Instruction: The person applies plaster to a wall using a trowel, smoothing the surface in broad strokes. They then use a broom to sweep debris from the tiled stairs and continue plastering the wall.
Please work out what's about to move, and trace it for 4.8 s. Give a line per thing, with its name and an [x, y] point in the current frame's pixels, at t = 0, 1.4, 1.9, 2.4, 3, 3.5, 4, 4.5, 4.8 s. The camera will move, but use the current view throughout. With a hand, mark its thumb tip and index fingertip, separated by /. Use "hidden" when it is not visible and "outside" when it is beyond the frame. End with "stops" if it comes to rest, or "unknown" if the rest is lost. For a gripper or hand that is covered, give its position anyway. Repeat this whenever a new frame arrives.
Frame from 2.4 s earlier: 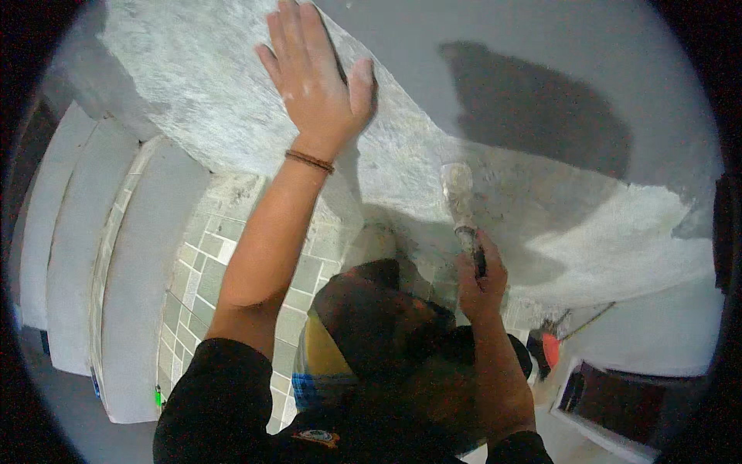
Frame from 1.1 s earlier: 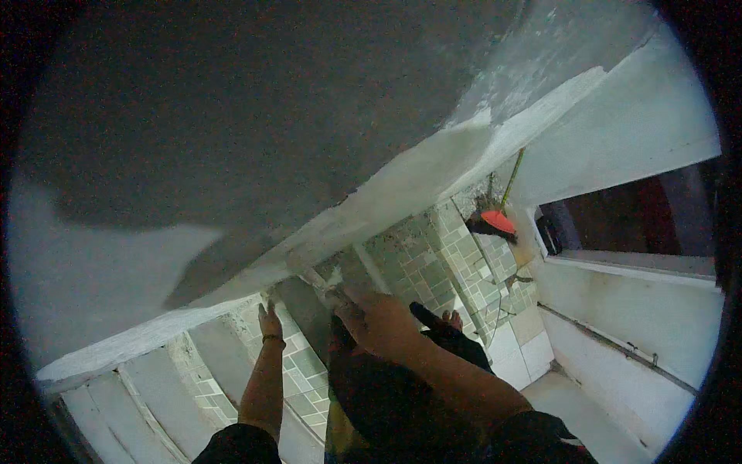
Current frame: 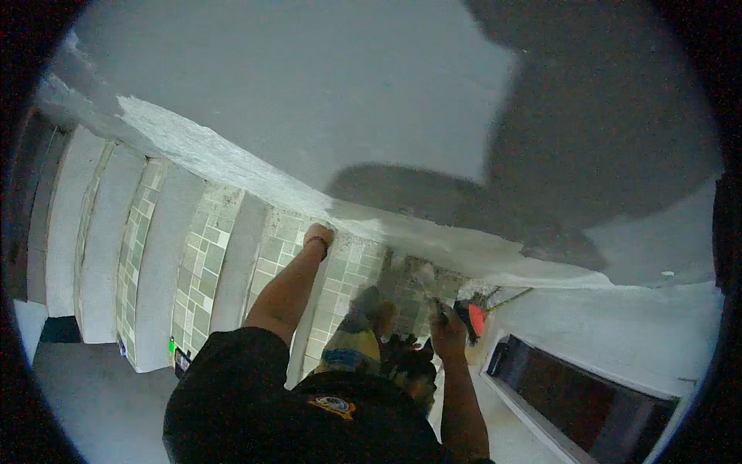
metal putty knife with dark handle: [432, 296] [351, 224] [360, 229] [329, 221] [231, 261] [184, 266] [212, 269] stops
red broom with black bristles and green handle: [479, 317] [479, 317] [475, 315] [494, 310] [336, 236] [202, 210] [199, 210] [208, 214] [193, 210]
left hand: [337, 242]/[331, 233] [360, 224]/[358, 220] [369, 227]/[365, 222] [345, 219]/[342, 215] [240, 257]/[242, 257] [190, 260]/[196, 265] [221, 266]/[215, 272] stops
right hand: [434, 314]/[437, 301] [500, 309]/[504, 305] [489, 292]/[492, 287] [491, 308]/[493, 300] [436, 283]/[434, 268] [273, 212]/[254, 203] [267, 204]/[246, 196] [270, 207]/[258, 200] [267, 209]/[254, 198]

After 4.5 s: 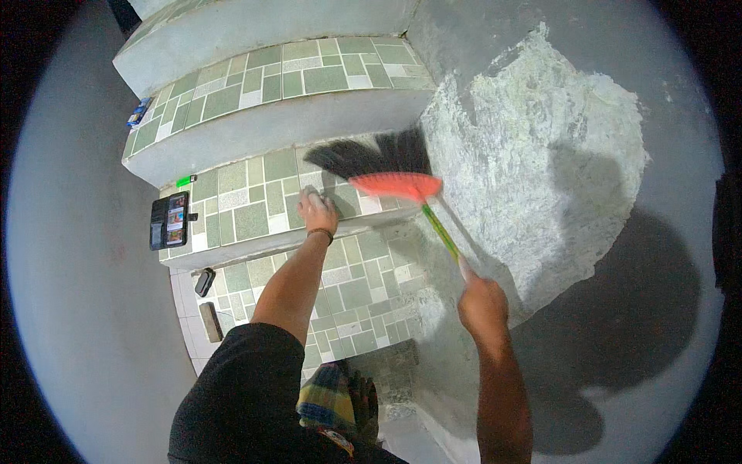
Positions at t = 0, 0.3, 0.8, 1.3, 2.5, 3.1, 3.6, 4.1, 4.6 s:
metal putty knife with dark handle: [322, 189] [324, 188] [325, 188] [327, 189] [330, 197] [327, 188] [336, 184] stops
red broom with black bristles and green handle: [415, 193] [424, 181] [425, 183] [416, 160] [412, 217] [413, 182] [428, 182] [441, 257] [444, 265]
left hand: [327, 200]/[315, 192] [328, 201]/[315, 191] [329, 202]/[316, 192] [330, 202]/[318, 192] [334, 207]/[323, 200] [333, 204]/[324, 194] [338, 204]/[330, 195] stops
right hand: [477, 299]/[470, 269] [489, 319]/[487, 287] [488, 325]/[488, 292] [482, 309]/[484, 270] [472, 328]/[471, 297] [473, 296]/[474, 255] [494, 302]/[494, 277] [507, 361]/[517, 353] [503, 370]/[514, 354]

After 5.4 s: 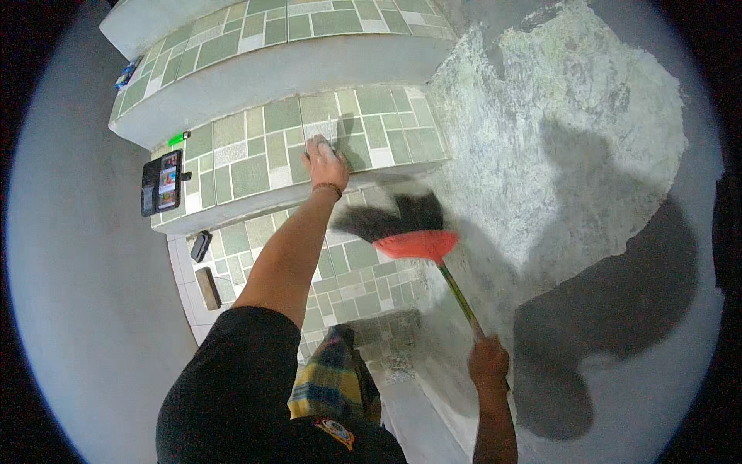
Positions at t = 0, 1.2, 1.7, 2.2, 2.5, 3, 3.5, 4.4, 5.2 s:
metal putty knife with dark handle: [335, 139] [329, 140] [324, 135] [335, 222] [332, 265] [333, 282] [324, 290] [332, 295] [298, 308]
red broom with black bristles and green handle: [432, 252] [423, 244] [420, 245] [430, 247] [449, 301] [448, 310] [435, 301] [427, 287] [342, 323]
left hand: [337, 155]/[321, 141] [332, 153]/[323, 141] [330, 148]/[319, 137] [346, 232]/[337, 225] [342, 274]/[333, 275] [341, 295]/[334, 295] [333, 298]/[328, 299] [340, 312]/[333, 307] [321, 319]/[311, 312]
right hand: [476, 348]/[477, 326] [460, 341]/[462, 317] [456, 326]/[455, 301] [460, 329]/[459, 305] [477, 389]/[480, 365] [463, 391]/[469, 369] [429, 372]/[435, 360] [417, 363]/[420, 353] [381, 350]/[383, 350]

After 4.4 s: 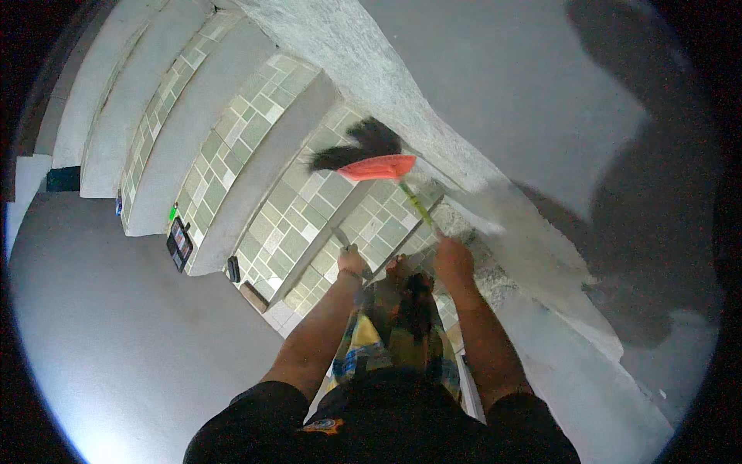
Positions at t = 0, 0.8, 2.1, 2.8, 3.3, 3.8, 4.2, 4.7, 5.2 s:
metal putty knife with dark handle: [344, 241] [325, 270] [355, 244] [355, 240] [371, 234] [361, 211] outside [220, 436] [242, 393]
red broom with black bristles and green handle: [393, 173] [349, 254] [410, 191] [445, 219] [445, 219] [438, 215] stops
left hand: [360, 251]/[355, 252] [350, 268]/[340, 268] [365, 258]/[365, 257] [365, 258]/[362, 259] [380, 249]/[381, 249] [376, 227]/[376, 223] unknown
right hand: [442, 252]/[441, 240] [402, 260]/[408, 260] [464, 244]/[462, 230] [480, 280]/[483, 278] [476, 282]/[478, 282] [465, 277]/[469, 275] [467, 277]/[471, 270] [454, 268]/[458, 266] [460, 279]/[462, 287]

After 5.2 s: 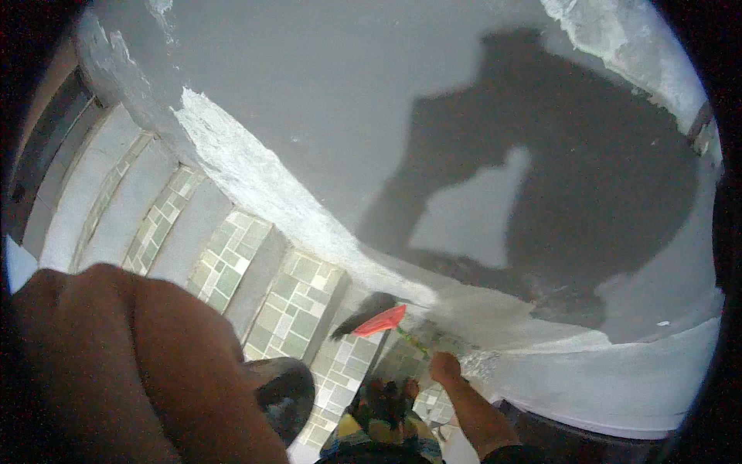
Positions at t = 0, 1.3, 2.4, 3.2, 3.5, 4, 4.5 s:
metal putty knife with dark handle: [282, 394] [338, 367] [342, 361] [357, 357] [365, 358] [389, 352] [380, 377]
red broom with black bristles and green handle: [392, 322] [415, 326] [418, 332] [424, 339] [419, 364] [412, 357] [441, 375]
left hand: [148, 296]/[126, 260] [347, 373]/[348, 373] [348, 368]/[351, 367] [365, 365]/[366, 365] [375, 365]/[376, 369] [396, 355]/[399, 355] [389, 377]/[388, 376]
right hand: [433, 364]/[438, 369] [459, 350]/[463, 349] [449, 375]/[452, 368] [457, 397]/[460, 384] [442, 432]/[444, 420] [437, 395]/[431, 392] [494, 409]/[486, 393]

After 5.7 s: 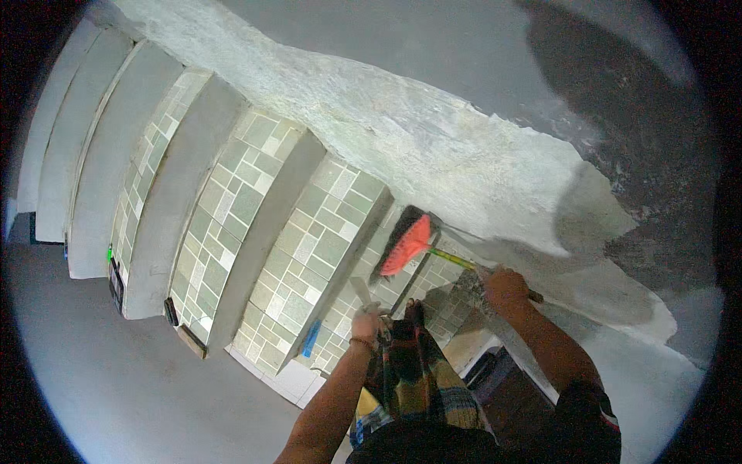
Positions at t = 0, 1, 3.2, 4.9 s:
metal putty knife with dark handle: [366, 299] [375, 302] [357, 320] [412, 331]
red broom with black bristles and green handle: [420, 245] [434, 256] [426, 266] [468, 282]
left hand: [376, 304]/[379, 301] [386, 309]/[387, 305] [366, 328]/[367, 325] [422, 335]/[421, 333]
right hand: [489, 285]/[488, 277] [497, 309]/[494, 299] [493, 313]/[495, 309] [506, 310]/[507, 308]

